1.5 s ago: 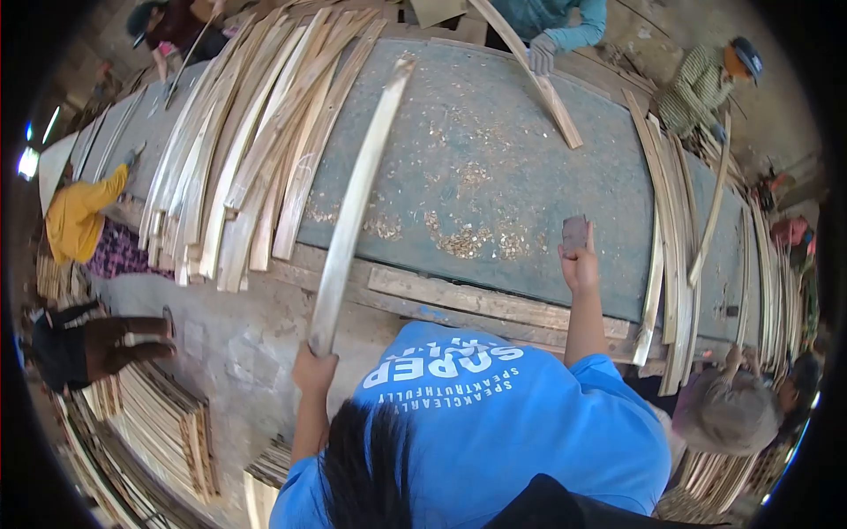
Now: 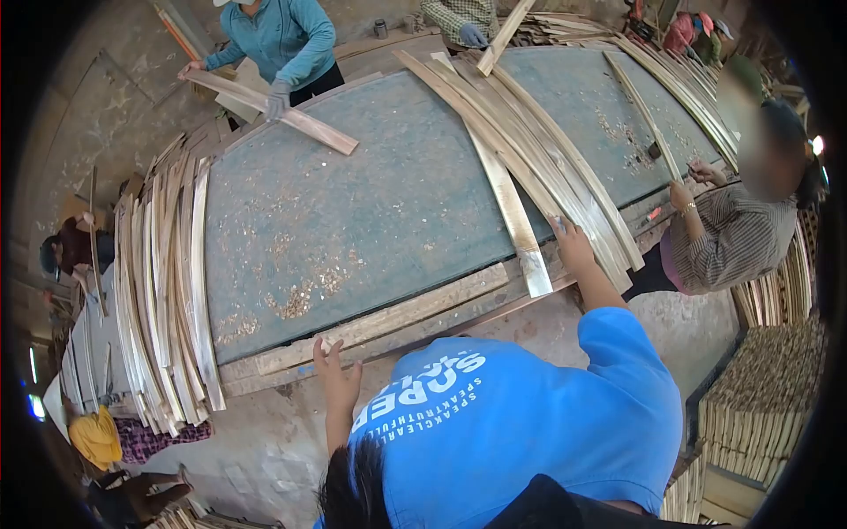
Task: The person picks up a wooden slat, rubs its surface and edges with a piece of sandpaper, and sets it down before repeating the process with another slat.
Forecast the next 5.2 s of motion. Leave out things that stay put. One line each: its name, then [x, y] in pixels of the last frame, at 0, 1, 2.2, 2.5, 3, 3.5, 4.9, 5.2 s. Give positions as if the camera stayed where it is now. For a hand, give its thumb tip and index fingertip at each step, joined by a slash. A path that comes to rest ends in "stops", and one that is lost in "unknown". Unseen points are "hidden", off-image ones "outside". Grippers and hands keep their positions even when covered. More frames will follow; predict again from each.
piece of sandpaper: [557, 225] [477, 288] [264, 296] [260, 301] [268, 292] [279, 275] [288, 277] [282, 289]
tan wooden slat: [492, 135] [396, 193] [255, 295] [260, 299] [246, 312] [253, 316] [260, 319] [261, 325]
left hand: [359, 364]/[340, 343] [392, 320]/[387, 304] [244, 392]/[238, 370] [248, 392]/[239, 367] [213, 400]/[206, 380] [225, 410]/[220, 394] [239, 415]/[222, 401] [239, 418]/[223, 405]
right hand: [567, 247]/[553, 215] [482, 288]/[486, 249] [286, 308]/[254, 292] [281, 307]/[254, 289] [293, 293]/[264, 277] [300, 292]/[274, 272] [300, 291]/[284, 273] [295, 297]/[280, 277]

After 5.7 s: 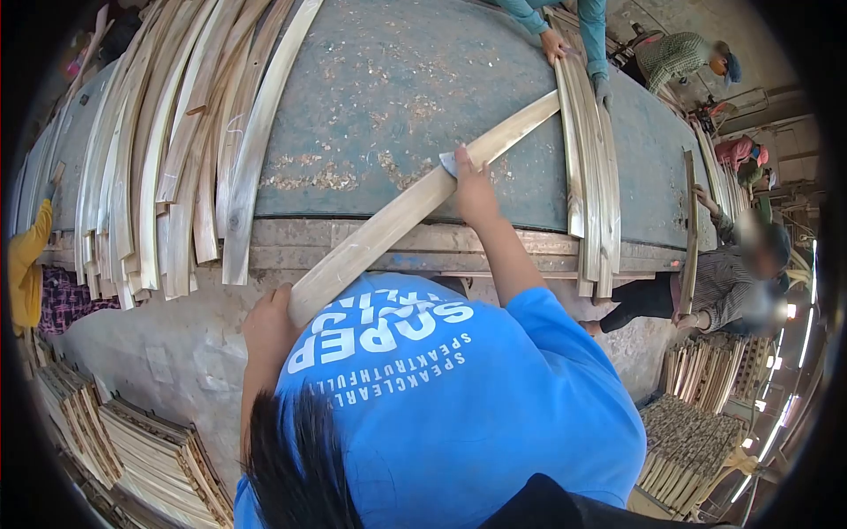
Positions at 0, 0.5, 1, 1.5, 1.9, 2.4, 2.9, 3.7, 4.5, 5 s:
piece of sandpaper: [451, 163] [395, 216] [434, 229] [478, 200] [480, 162] [489, 142] [456, 154] [479, 149] [471, 131] [438, 160]
tan wooden slat: [421, 197] [430, 203] [442, 208] [389, 225] [359, 242] [348, 225] [348, 226] [404, 214] [393, 178] [385, 189]
left hand: [317, 318]/[287, 291] [319, 333]/[295, 301] [322, 356]/[299, 323] [242, 414]/[220, 388] [204, 443]/[184, 416] [162, 402]/[150, 370] [164, 378]/[155, 352] [269, 354]/[271, 347] [237, 317]/[225, 277] [243, 328]/[230, 284]
right hand: [461, 180]/[464, 146] [425, 221]/[412, 189] [459, 240]/[433, 211] [494, 228]/[482, 188] [491, 185]/[483, 149] [493, 157]/[491, 130] [477, 165]/[469, 138] [484, 177]/[495, 138] [487, 149]/[470, 117] [472, 176]/[458, 140]

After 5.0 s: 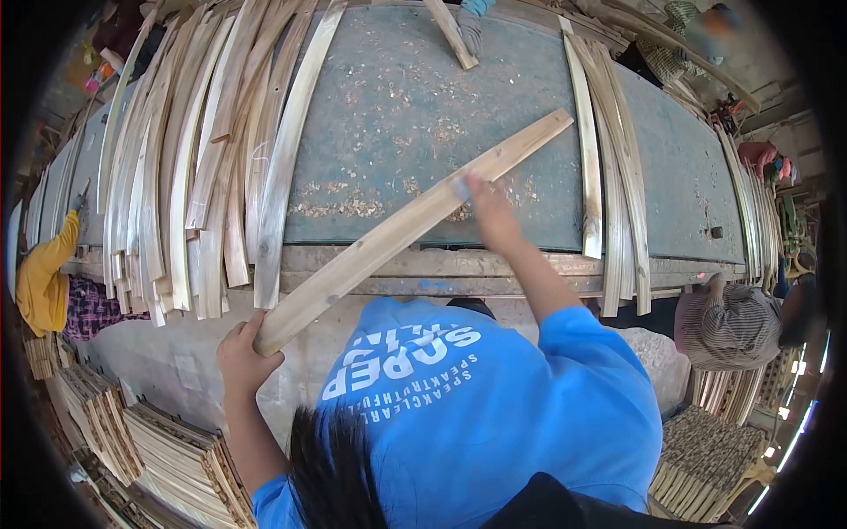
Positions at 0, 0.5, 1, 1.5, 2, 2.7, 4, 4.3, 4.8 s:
piece of sandpaper: [462, 188] [488, 170] [431, 211] [419, 225] [479, 174] [462, 172] [415, 243] [427, 276] [418, 313]
tan wooden slat: [410, 221] [414, 229] [419, 229] [428, 229] [444, 221] [431, 215] [434, 228] [419, 247] [421, 274]
left hand: [274, 354]/[262, 313] [285, 366]/[280, 332] [293, 373]/[294, 342] [307, 377]/[318, 356] [326, 358]/[337, 337] [314, 358]/[324, 346] [339, 363]/[327, 319] [342, 374]/[324, 327] [360, 391]/[341, 343]
right hand: [496, 203]/[481, 168] [497, 196]/[482, 164] [465, 222]/[437, 194] [447, 246]/[412, 229] [491, 204]/[470, 172] [491, 195]/[465, 157] [430, 252]/[400, 244] [450, 278]/[412, 280] [443, 315]/[407, 320]

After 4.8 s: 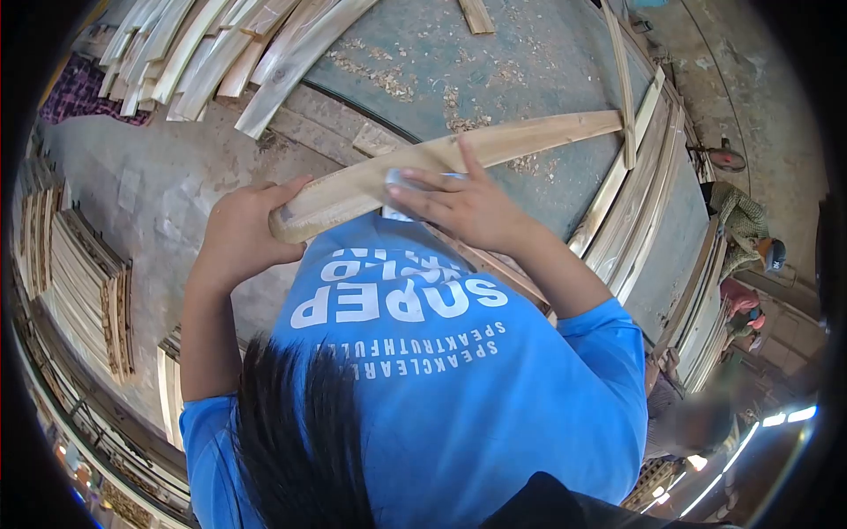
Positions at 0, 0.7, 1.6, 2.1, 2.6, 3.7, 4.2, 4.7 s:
piece of sandpaper: [408, 194] [436, 213] [435, 162] [568, 145] [543, 127] [507, 125] [480, 55] [548, 197]
tan wooden slat: [437, 156] [448, 174] [440, 170] [465, 161] [387, 159] [398, 151] outside outside
left hand: [298, 248]/[307, 183] [311, 277]/[317, 205] [306, 268]/[313, 198] [276, 262]/[273, 209] [121, 295]/[114, 263] [236, 296]/[226, 275] [210, 159]/[207, 150] [178, 29]/[155, 14]
right hand: [432, 211]/[392, 195] [458, 225]/[428, 202] [456, 181]/[430, 154] [574, 174]/[579, 132] [548, 146]/[565, 127] [495, 141]/[492, 122] [457, 79]/[470, 62] [523, 208]/[546, 193]

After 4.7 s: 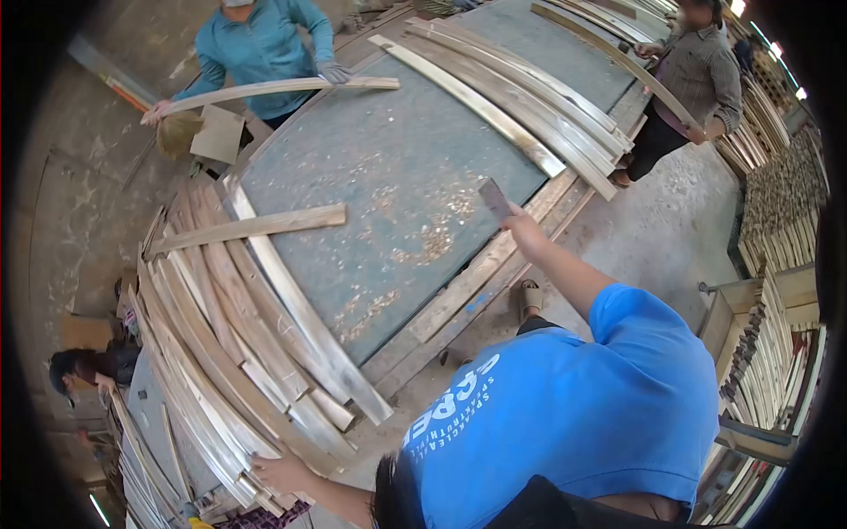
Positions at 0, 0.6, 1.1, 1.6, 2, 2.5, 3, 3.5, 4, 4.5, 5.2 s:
piece of sandpaper: [495, 200] [549, 160] [539, 152] [578, 142] [557, 147] [439, 244] [421, 215] [399, 240] [399, 232] [397, 224] [393, 362]
pale wooden slat with dark knot: [470, 99] [470, 93] [459, 88] [473, 133] [442, 158] [428, 259] [412, 300] [390, 288] [396, 292] [399, 294] [391, 296]
left hand: [277, 445]/[253, 457] [487, 263]/[453, 249] [537, 214]/[523, 213] [509, 170]/[527, 177] [513, 262]/[478, 256] [466, 449]/[433, 439] [434, 455]/[392, 440] [390, 450]/[352, 429] [398, 447]/[363, 427] [404, 441]/[369, 423] [393, 435]/[357, 415]
right hand: [502, 225]/[491, 200] [562, 175]/[546, 151] [543, 162]/[525, 134] [592, 165]/[571, 123] [574, 169]/[548, 129] [469, 232]/[435, 231] [441, 216]/[405, 209] [424, 235]/[389, 230] [426, 229]/[387, 226] [423, 218]/[388, 211] [407, 351]/[388, 372]

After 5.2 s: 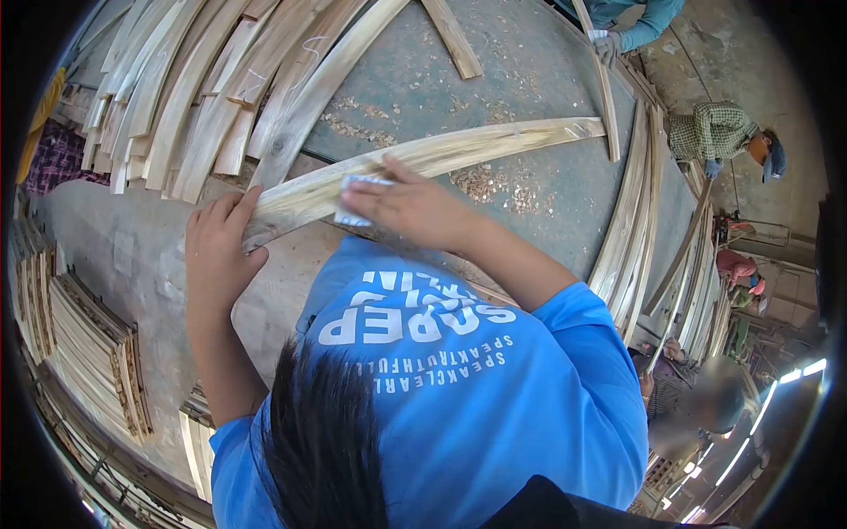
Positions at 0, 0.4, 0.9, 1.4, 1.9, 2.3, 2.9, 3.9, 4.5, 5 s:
piece of sandpaper: [359, 200] [370, 200] [366, 216] [510, 152] [486, 164] [515, 158] [519, 149] [572, 157] [478, 124] [514, 103]
pale wooden slat with dark knot: [417, 159] [401, 162] [396, 172] [391, 180] [376, 188] [375, 182] [367, 179] [376, 195] [389, 189] [386, 185]
left hand: [254, 247]/[259, 187] [252, 249]/[255, 191] [271, 252]/[276, 199] [184, 286]/[183, 249] [164, 304]/[161, 272] [166, 306]/[164, 271] [163, 297]/[163, 256] [200, 340]/[209, 316] [237, 338]/[225, 321] [236, 332]/[224, 295]
right hand: [382, 212]/[342, 200] [394, 203]/[352, 197] [389, 224]/[351, 217] [512, 186]/[509, 143] [496, 184]/[484, 153] [513, 188]/[508, 153] [519, 174]/[524, 143] [549, 168]/[567, 140] [501, 142]/[491, 108] [514, 115]/[520, 92]

